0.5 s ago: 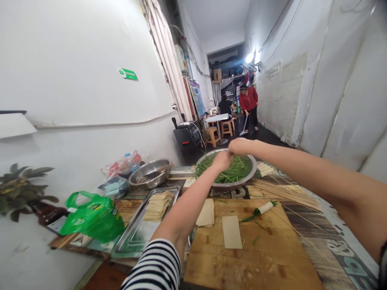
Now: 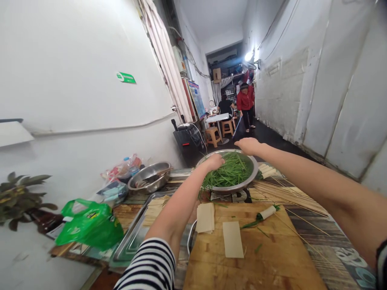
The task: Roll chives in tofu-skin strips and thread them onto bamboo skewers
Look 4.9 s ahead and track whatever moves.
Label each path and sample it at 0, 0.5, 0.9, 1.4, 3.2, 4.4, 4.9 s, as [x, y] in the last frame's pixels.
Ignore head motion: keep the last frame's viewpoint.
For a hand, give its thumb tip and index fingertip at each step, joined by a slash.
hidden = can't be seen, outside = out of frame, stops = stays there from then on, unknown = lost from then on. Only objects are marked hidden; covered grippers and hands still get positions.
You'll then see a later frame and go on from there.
small bunch of chives: hidden hidden hidden hidden [227, 184] [239, 193] [239, 210]

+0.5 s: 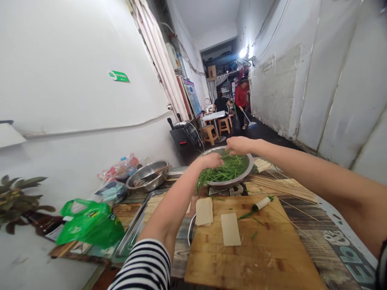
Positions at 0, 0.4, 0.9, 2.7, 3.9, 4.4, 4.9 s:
small bunch of chives: hidden hidden hidden [224, 179] [236, 186] [236, 202] [237, 209]
left hand: [224, 164]/[222, 166] [227, 164]/[226, 166] [229, 158]/[228, 164] [235, 168]/[235, 173] [236, 182]/[235, 190] [244, 184]/[244, 189] [245, 204]/[238, 215]
right hand: [230, 157]/[227, 153] [231, 159]/[232, 159] [231, 159]/[233, 159] unknown

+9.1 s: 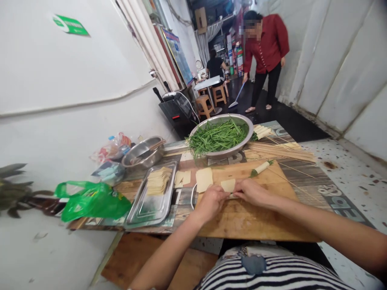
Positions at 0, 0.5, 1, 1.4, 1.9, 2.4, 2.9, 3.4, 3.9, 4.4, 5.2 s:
left hand: [227, 196]/[232, 197] [226, 195]/[232, 196] [228, 195]/[230, 195] [227, 193]/[229, 196] [228, 196]/[228, 197] [227, 194]/[226, 198] [229, 194]/[229, 193] [228, 191]/[227, 195] [227, 191]/[228, 192] [227, 190]/[227, 190] [226, 185]/[226, 184]

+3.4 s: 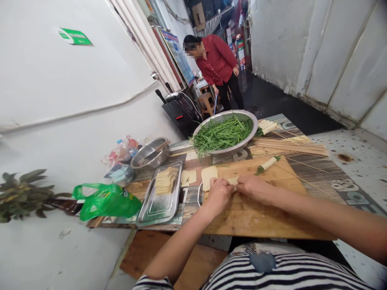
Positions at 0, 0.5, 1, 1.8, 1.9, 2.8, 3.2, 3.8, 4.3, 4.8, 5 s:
tofu-skin chive roll: [268, 164] [268, 164] [268, 164] [268, 164] [268, 164] [268, 164] [266, 166] [251, 193] [251, 193] [249, 192] [247, 191]
bamboo skewer: [288, 172] [288, 172] [288, 172] [288, 172] [288, 172] [281, 168] [281, 169] [266, 197] [264, 197] [263, 196] [260, 195]
tofu-skin strip: [232, 182] [232, 182] [230, 182] [233, 181] [233, 181] [235, 176] stops
left hand: [234, 190]/[233, 193] [234, 190]/[234, 190] [234, 188]/[233, 188] [232, 183]/[232, 182] [232, 182]/[232, 181] [233, 180]/[234, 177] [234, 179]/[234, 178] [233, 179]/[233, 180] stops
right hand: [238, 189]/[242, 194] [235, 186]/[244, 190] [235, 185]/[242, 188] [233, 178]/[239, 181] [233, 179]/[238, 181] [282, 168]/[285, 172] [286, 170]/[286, 175] [275, 203]/[272, 206] [274, 202]/[272, 206] [271, 201]/[269, 205] [268, 198]/[264, 202]

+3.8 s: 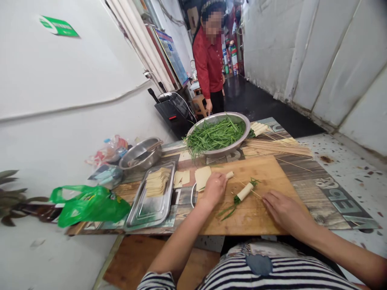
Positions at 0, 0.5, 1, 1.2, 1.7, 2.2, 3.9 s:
tofu-skin chive roll: [244, 192] [244, 192] [242, 191] [240, 190] [230, 181] [243, 169] [253, 166]
bamboo skewer: [258, 195] [257, 196] [255, 195] [252, 193] [240, 183] [254, 173] [263, 169]
tofu-skin strip: [229, 175] [229, 175] [230, 175] [229, 175] [228, 174] [240, 166] [249, 163]
left hand: [227, 179]/[226, 180] [227, 178]/[227, 181] [227, 178]/[227, 181] [226, 177]/[227, 181] [229, 178]/[228, 185] [240, 173]/[239, 171] [211, 200]/[216, 201]
right hand: [266, 201]/[263, 204] [265, 200]/[263, 204] [263, 199]/[261, 204] [260, 197]/[256, 201] [249, 184]/[246, 189] [261, 177]/[258, 180] [206, 183]/[209, 188]

